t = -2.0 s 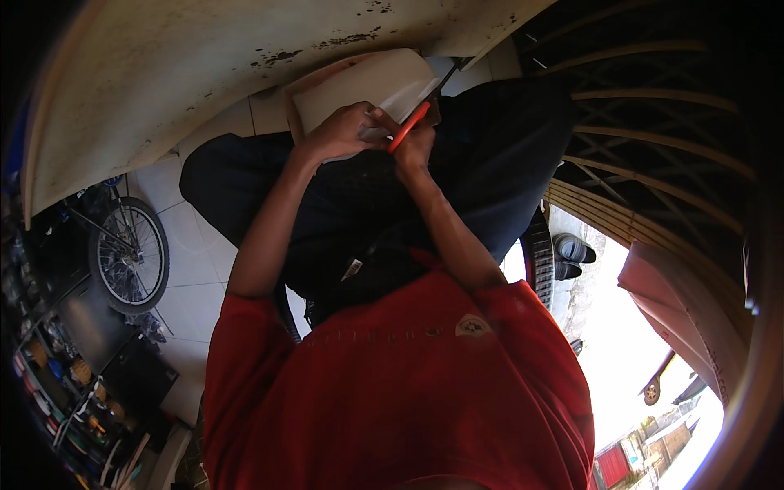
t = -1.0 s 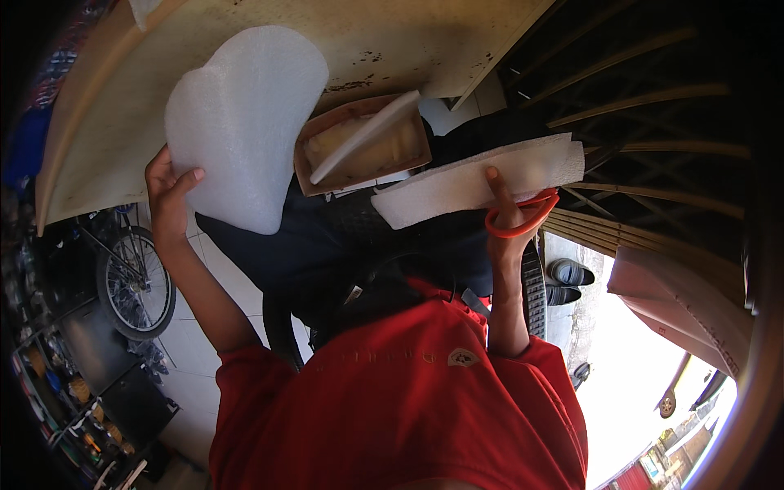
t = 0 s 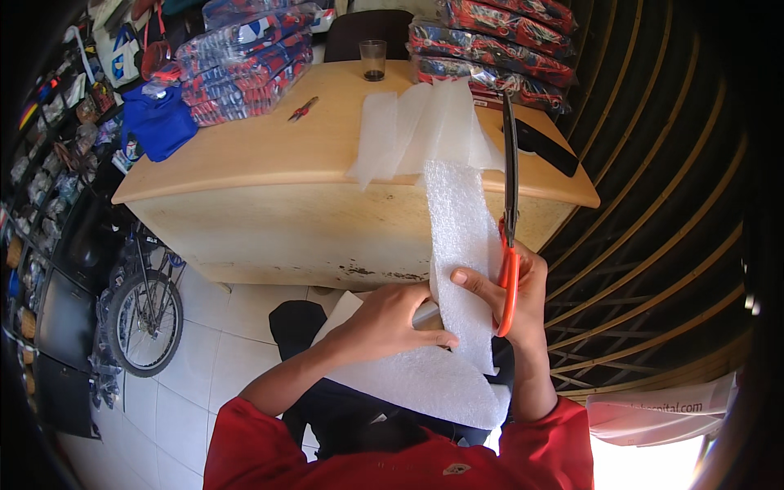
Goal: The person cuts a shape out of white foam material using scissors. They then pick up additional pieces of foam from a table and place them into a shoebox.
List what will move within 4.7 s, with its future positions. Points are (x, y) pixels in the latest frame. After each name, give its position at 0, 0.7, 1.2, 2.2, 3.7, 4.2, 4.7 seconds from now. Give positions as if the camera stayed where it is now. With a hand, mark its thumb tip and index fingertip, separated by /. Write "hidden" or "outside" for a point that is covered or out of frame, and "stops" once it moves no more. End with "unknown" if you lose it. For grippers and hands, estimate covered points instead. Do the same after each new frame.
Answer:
orange-handled scissors: (508, 239) (456, 363) (503, 376) (507, 373) (451, 331) (437, 331) (412, 355)
large white foam sheet: (410, 377) (361, 393) (388, 381) (396, 405) (305, 341) (319, 278) (317, 317)
long layered white foam strip: (463, 260) (386, 259) (244, 129) (399, 155) stops
left hand: (459, 338)/(448, 304) (369, 331)/(359, 315) (246, 151)/(242, 143) (355, 99)/(343, 105) (271, 385)/(262, 367) (178, 330)/(244, 303) (316, 367)/(295, 357)
right hand: (457, 270)/(479, 265) (430, 430)/(425, 378) (454, 411)/(493, 403) (463, 406)/(489, 389) (405, 357)/(431, 342) (400, 332)/(413, 344) (374, 352)/(389, 365)

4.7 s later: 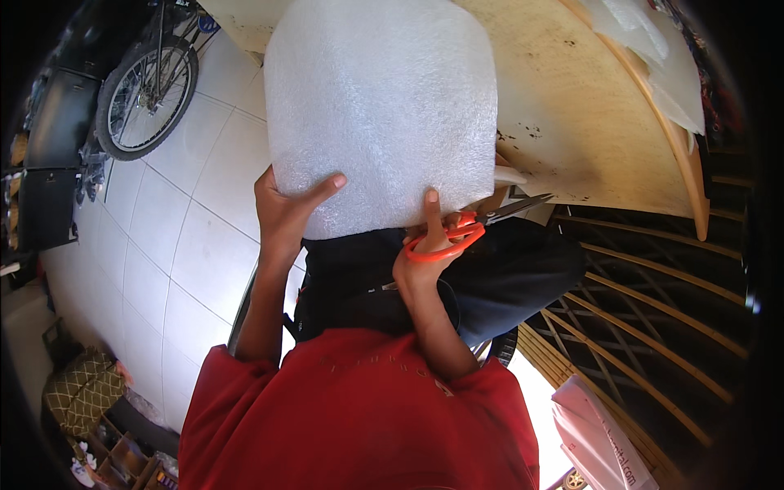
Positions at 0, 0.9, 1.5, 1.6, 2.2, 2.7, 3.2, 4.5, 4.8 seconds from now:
orange-handled scissors: (475, 223) (422, 285) (412, 260) (413, 261) (409, 249) (411, 250) (416, 253) (404, 244) (401, 243)
large white foam sheet: (380, 116) (359, 147) (358, 146) (359, 146) (363, 149) (375, 157) (378, 166) (383, 175) (382, 175)
left hand: (350, 183)/(322, 158) (355, 171)/(304, 152) (344, 170)/(312, 161) (341, 170)/(315, 163) (343, 174)/(324, 165) (341, 172)/(339, 169) (346, 174)/(342, 171) (361, 192)/(357, 189) (350, 173)/(344, 171)
right hand: (432, 194)/(440, 219) (413, 306)/(424, 312) (399, 276)/(416, 296) (402, 277)/(418, 297) (396, 267)/(418, 286) (399, 263)/(419, 288) (402, 268)/(425, 291) (389, 258)/(409, 276) (385, 258)/(415, 281)

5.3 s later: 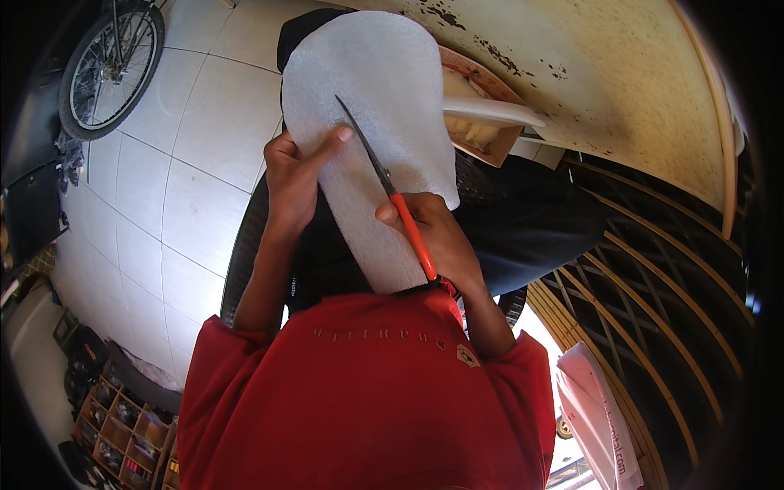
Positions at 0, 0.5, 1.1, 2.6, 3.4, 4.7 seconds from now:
orange-handled scissors: (391, 190) (383, 181) (389, 182) (353, 134) (524, 209) (466, 161)
large white foam sheet: (371, 129) (373, 128) (380, 135) (417, 83) (417, 83) (408, 100)
white foam strip: hidden hidden hidden (347, 252) (471, 142) hidden
left hand: (345, 135)/(339, 128) (325, 102)/(322, 102) (331, 107)/(328, 105) (333, 134)/(328, 119) (454, 191)/(439, 126) (346, 60)/(320, 93)
right hand: (372, 210)/(409, 232) (364, 202)/(407, 229) (375, 198)/(404, 227) (335, 147)/(370, 187) (468, 192)/(478, 198) (451, 174)/(456, 173)

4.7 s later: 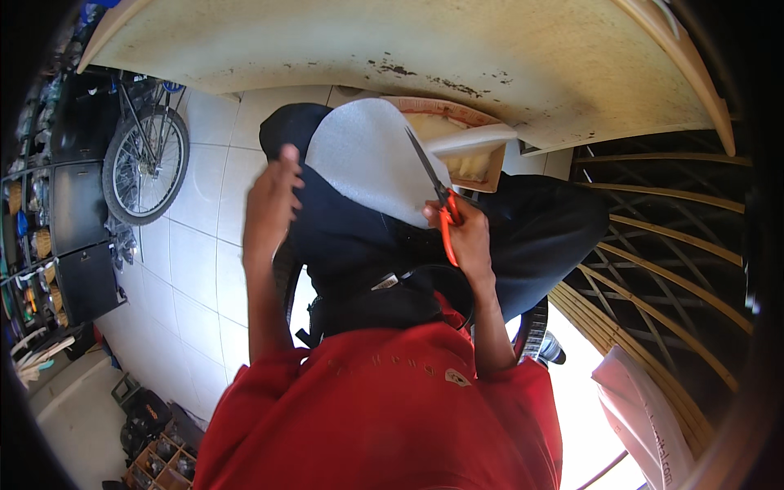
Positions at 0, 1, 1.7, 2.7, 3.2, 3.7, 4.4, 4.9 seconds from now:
orange-handled scissors: (442, 196) (430, 181) (420, 180) (377, 227) (378, 228) (366, 220) stops
large white foam sheet: (374, 159) (323, 151) (318, 152) (307, 142) (306, 147) (312, 153) (323, 158) (313, 158)
left hand: (299, 149)/(300, 174) (277, 161)/(270, 153) (317, 201)/(306, 192) (333, 190)/(322, 181) (322, 186)/(319, 182) (341, 199)/(338, 199) (304, 180)/(303, 181) (319, 185)/(310, 183)
right hand: (429, 212)/(438, 209) (405, 194)/(422, 210) (394, 192)/(401, 198) (361, 238)/(395, 261) (364, 242)/(402, 267) (351, 227)/(392, 257) (348, 235)/(390, 256) (352, 229)/(394, 257)

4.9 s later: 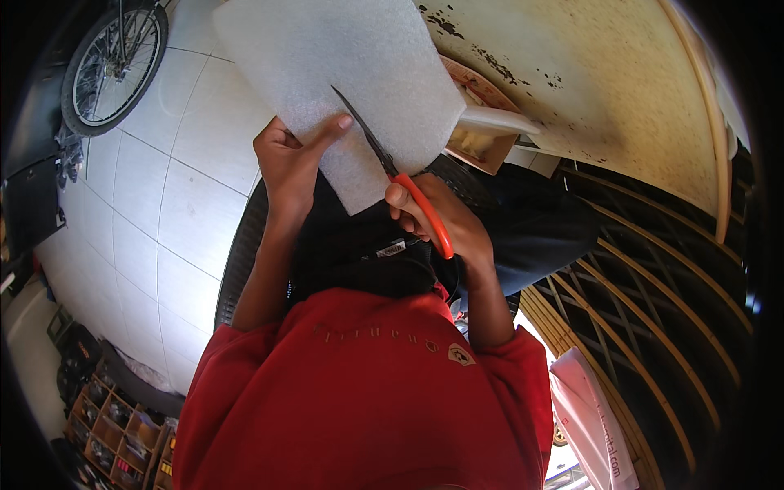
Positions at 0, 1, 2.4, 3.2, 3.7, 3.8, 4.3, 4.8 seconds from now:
orange-handled scissors: (396, 174) (390, 167) (394, 154) (369, 139) (372, 144) (370, 141) (364, 116) (468, 164)
large white foam sheet: (343, 83) (333, 93) (344, 99) (370, 96) (404, 100) (410, 103) (413, 91) (413, 91)
white foam strip: hidden hidden hidden hidden (355, 208) (350, 212) (323, 217) (429, 158)
left hand: (346, 118)/(330, 112) (321, 106)/(313, 109) (327, 108)/(324, 121) (340, 122)/(333, 126) (321, 104)/(321, 113) (327, 108)/(326, 119) (319, 145)/(318, 144) (404, 179)/(396, 141)
right hand: (387, 184)/(406, 222) (376, 189)/(407, 206) (371, 185)/(414, 193) (350, 157)/(394, 182) (352, 160)/(391, 186) (349, 159)/(390, 183) (346, 132)/(375, 166) (432, 176)/(440, 181)

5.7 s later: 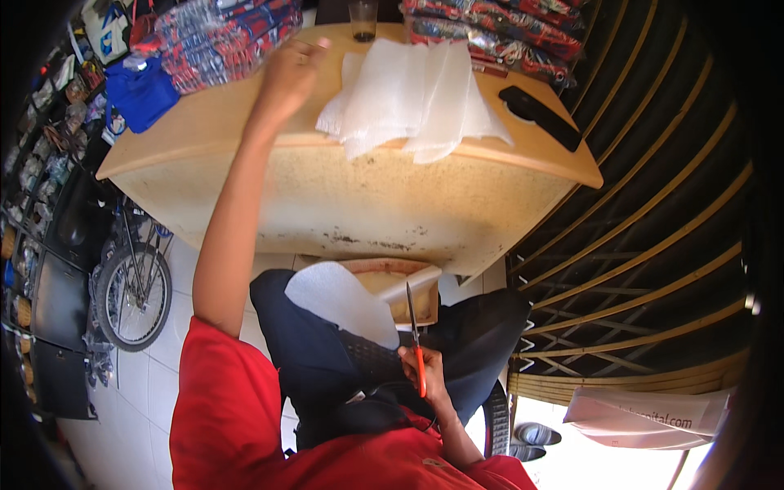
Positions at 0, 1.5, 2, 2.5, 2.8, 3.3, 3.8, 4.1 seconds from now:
orange-handled scissors: (416, 344) (337, 315) (379, 375) (344, 365) (348, 363) (342, 357) stops
large white foam sheet: (345, 301) (281, 303) (285, 293) (283, 302) (285, 303) (298, 305) (294, 315) (301, 311)
left hand: (333, 54)/(320, 68) (289, 341)/(286, 332) (294, 328)/(290, 318) (301, 340)/(297, 334) (294, 336)/(291, 331) (314, 341)/(309, 338) (280, 327)/(284, 328) (286, 320)/(285, 321)
right hand: (404, 349)/(409, 365) (319, 330)/(328, 338) (366, 395)/(386, 395) (331, 378)/(357, 389) (337, 376)/(366, 387) (330, 369)/(369, 381) stops

